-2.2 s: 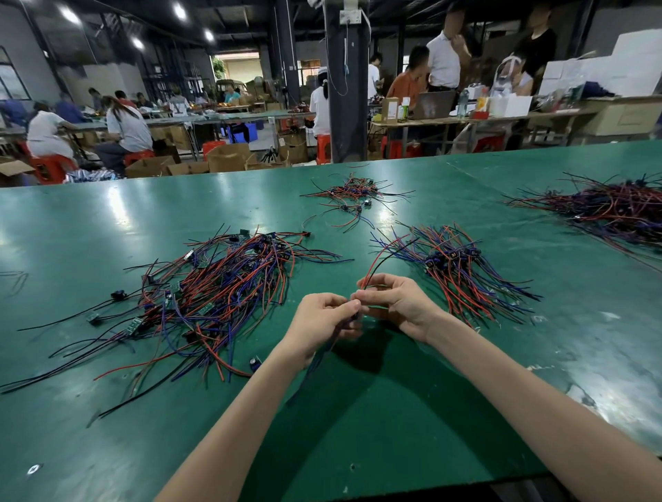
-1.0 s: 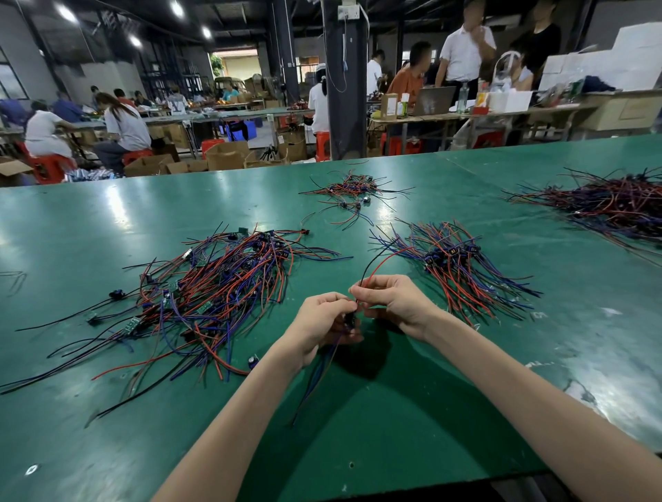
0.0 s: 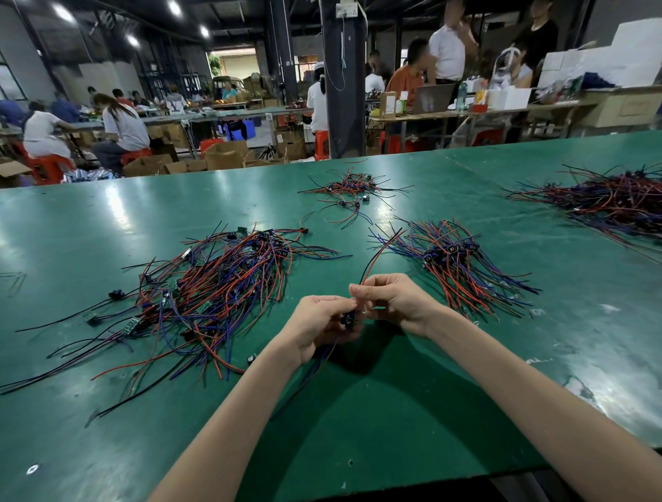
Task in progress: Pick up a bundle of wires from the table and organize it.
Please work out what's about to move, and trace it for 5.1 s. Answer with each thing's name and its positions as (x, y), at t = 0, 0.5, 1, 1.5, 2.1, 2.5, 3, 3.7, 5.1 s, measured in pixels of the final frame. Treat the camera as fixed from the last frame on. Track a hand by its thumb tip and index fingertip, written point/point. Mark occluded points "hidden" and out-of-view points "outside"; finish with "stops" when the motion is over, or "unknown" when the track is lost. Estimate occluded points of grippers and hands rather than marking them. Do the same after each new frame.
small circuit module with red, black and blue wires: (349, 318) (345, 320) (340, 314) (333, 310) (332, 314) (334, 312) (342, 317) (346, 318) (332, 297)
left hand: (359, 305)/(367, 308) (353, 308)/(356, 314) (353, 300)/(351, 308) (346, 296)/(343, 303) (345, 299)/(343, 306) (346, 296)/(346, 303) (355, 302)/(355, 308) (360, 302)/(357, 312) (336, 274)/(337, 283)
right hand: (347, 290)/(361, 295) (346, 294)/(362, 305) (384, 261)/(395, 275) (398, 254)/(402, 264) (396, 256)/(401, 266) (351, 281)/(352, 290) (344, 284)/(361, 296) (389, 253)/(393, 266) (332, 308)/(337, 308)

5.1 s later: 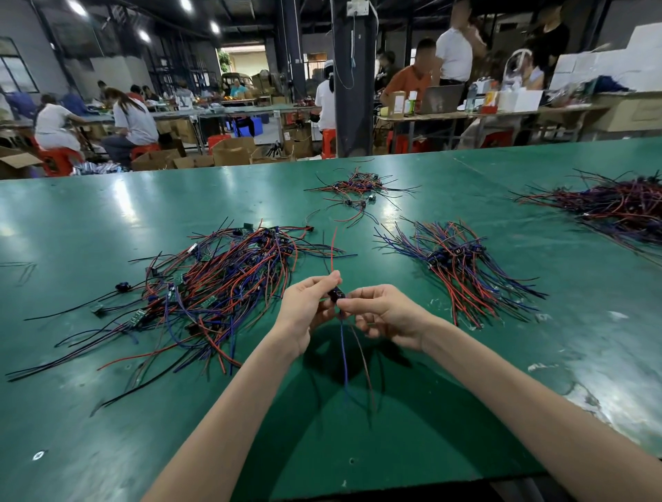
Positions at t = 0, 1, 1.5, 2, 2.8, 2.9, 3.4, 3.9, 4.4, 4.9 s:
small circuit module with red, black and blue wires: (336, 296) (336, 287) (334, 284) (333, 281) (279, 265) (283, 265) (334, 283) (335, 286) (331, 282) (287, 269)
left hand: (341, 273)/(341, 282) (351, 295)/(350, 288) (352, 295)/(348, 285) (347, 288)/(344, 282) (298, 265)/(293, 262) (303, 265)/(298, 262) (353, 291)/(349, 285) (353, 295)/(350, 290) (346, 291)/(344, 283) (304, 272)/(300, 268)
right hand: (336, 307)/(340, 307) (346, 309)/(339, 314) (347, 309)/(338, 313) (349, 306)/(345, 313) (358, 319)/(352, 327) (354, 322)/(350, 329) (349, 303)/(350, 306) (349, 306)/(353, 316) (346, 305)/(350, 313) (342, 314)/(347, 321)

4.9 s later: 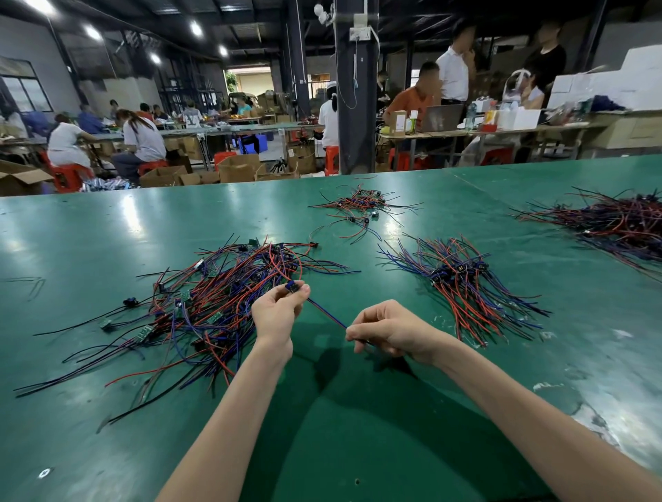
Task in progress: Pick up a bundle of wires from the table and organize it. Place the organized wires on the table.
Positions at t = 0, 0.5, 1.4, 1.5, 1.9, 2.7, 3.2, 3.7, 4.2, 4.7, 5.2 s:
small circuit module with red, black and blue wires: (293, 287) (290, 286) (317, 294) (328, 296) (339, 302) (359, 282) (442, 286) (429, 283) hidden hidden hidden
left hand: (309, 289)/(305, 285) (307, 286)/(303, 284) (336, 298)/(331, 294) (347, 303)/(342, 299) (357, 310)/(354, 305) (356, 305)/(353, 297) (348, 304)/(350, 297) (287, 314)/(283, 307) (285, 312)/(283, 303) (280, 317)/(275, 310) (268, 305)/(272, 298)
right hand: (347, 332)/(352, 339) (351, 337)/(345, 340) (347, 337)/(355, 347) (349, 331)/(354, 342) (353, 322)/(357, 334) (368, 302)/(371, 311) (453, 287)/(448, 299) (443, 288)/(446, 282) (412, 292)/(413, 289) (402, 297)/(401, 295) (400, 299)/(397, 301)

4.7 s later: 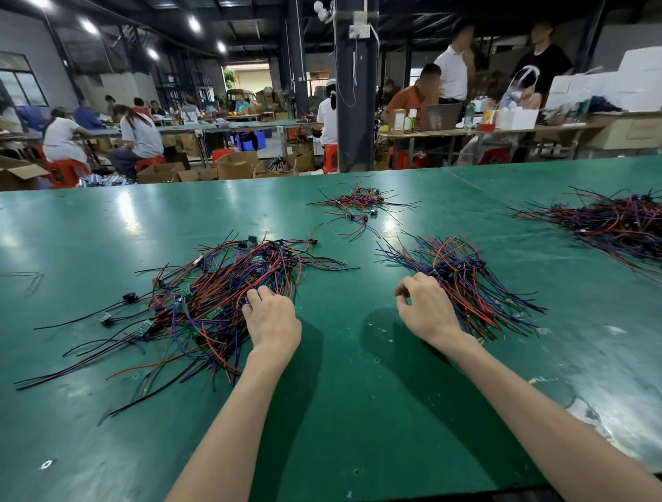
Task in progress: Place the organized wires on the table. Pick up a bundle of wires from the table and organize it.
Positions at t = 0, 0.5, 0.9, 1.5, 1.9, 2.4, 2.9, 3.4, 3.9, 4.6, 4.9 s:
small circuit module with red and blue wires: hidden hidden (275, 270) (288, 284) (289, 266) (299, 230) (391, 283) (378, 297) (364, 314) (374, 304) (379, 300)
left hand: (280, 312)/(275, 305) (268, 300)/(272, 294) (276, 270)/(272, 261) (301, 299)/(302, 280) (288, 278)/(291, 260) (311, 264)/(311, 228) (382, 319)/(389, 320) (354, 287)/(356, 300) (358, 296)/(363, 298) (347, 293)/(344, 291) (355, 299)/(357, 297)
right hand: (401, 293)/(400, 292) (399, 295)/(396, 297) (392, 294)/(388, 298) (388, 304)/(383, 306) (386, 304)/(380, 306) (377, 298)/(377, 307) (395, 268)/(369, 281) (374, 281)/(366, 289) (359, 300)/(351, 314) (370, 288)/(369, 294) (376, 284)/(375, 289)

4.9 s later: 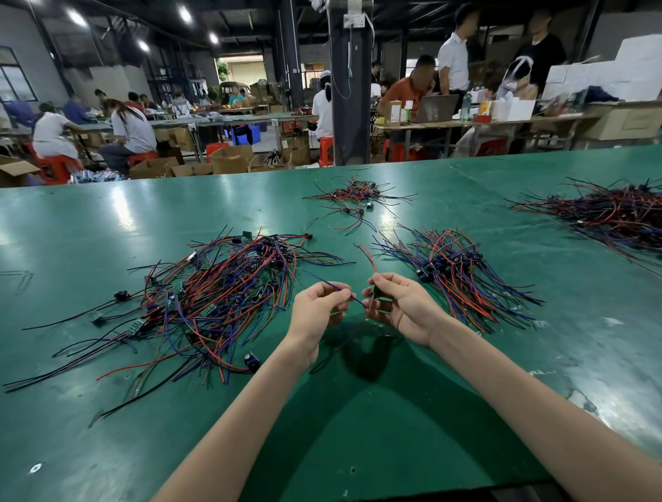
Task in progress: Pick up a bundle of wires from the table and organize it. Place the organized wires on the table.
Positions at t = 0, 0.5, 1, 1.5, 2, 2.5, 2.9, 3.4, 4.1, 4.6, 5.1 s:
small circuit module with red and blue wires: (374, 294) (368, 296) (361, 313) (351, 209) stops
small circuit module with red, black and blue wires: hidden hidden hidden hidden hidden (253, 250) (232, 197) (249, 125) (380, 279) (378, 283) (369, 288)
left hand: (350, 293)/(351, 291) (366, 306)/(371, 311) (362, 319)/(361, 326) (342, 205)/(334, 210) (279, 260)/(286, 261) (250, 241)/(251, 245) (235, 174)/(233, 174) (244, 95)/(242, 83) (336, 205)/(328, 204) (359, 278)/(360, 290) (337, 277)/(338, 274)
right hand: (371, 278)/(370, 283) (367, 279)/(368, 279) (379, 274)/(372, 281) (376, 287)/(370, 300) (375, 290)/(368, 302) (375, 290)/(368, 302) (374, 290)/(368, 302) (374, 291)/(367, 303) (364, 281)/(352, 285) (364, 278)/(356, 291) (367, 280)/(358, 298)

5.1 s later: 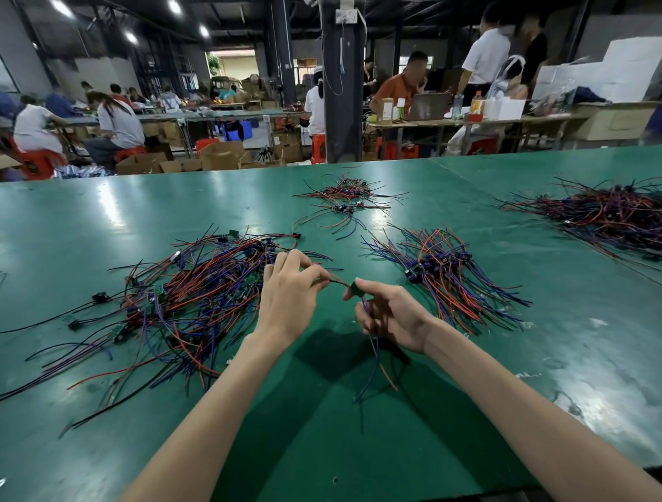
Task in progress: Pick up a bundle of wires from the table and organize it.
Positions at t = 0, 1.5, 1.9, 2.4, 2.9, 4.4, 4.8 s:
small circuit module with red, black and blue wires: (356, 290) (331, 293) (330, 289) (329, 293) (327, 295) (348, 313) (351, 317)
left hand: (324, 278)/(324, 275) (321, 274)/(315, 272) (318, 271)/(314, 270) (322, 275)/(320, 275) (319, 274)/(316, 274) (345, 286)/(343, 290) (348, 290)/(343, 288)
right hand: (354, 282)/(344, 300) (334, 314)/(338, 319) (338, 308)/(346, 318) (340, 301)/(342, 311) (338, 314)/(341, 324) (346, 301)/(347, 312) (348, 304)/(348, 312)

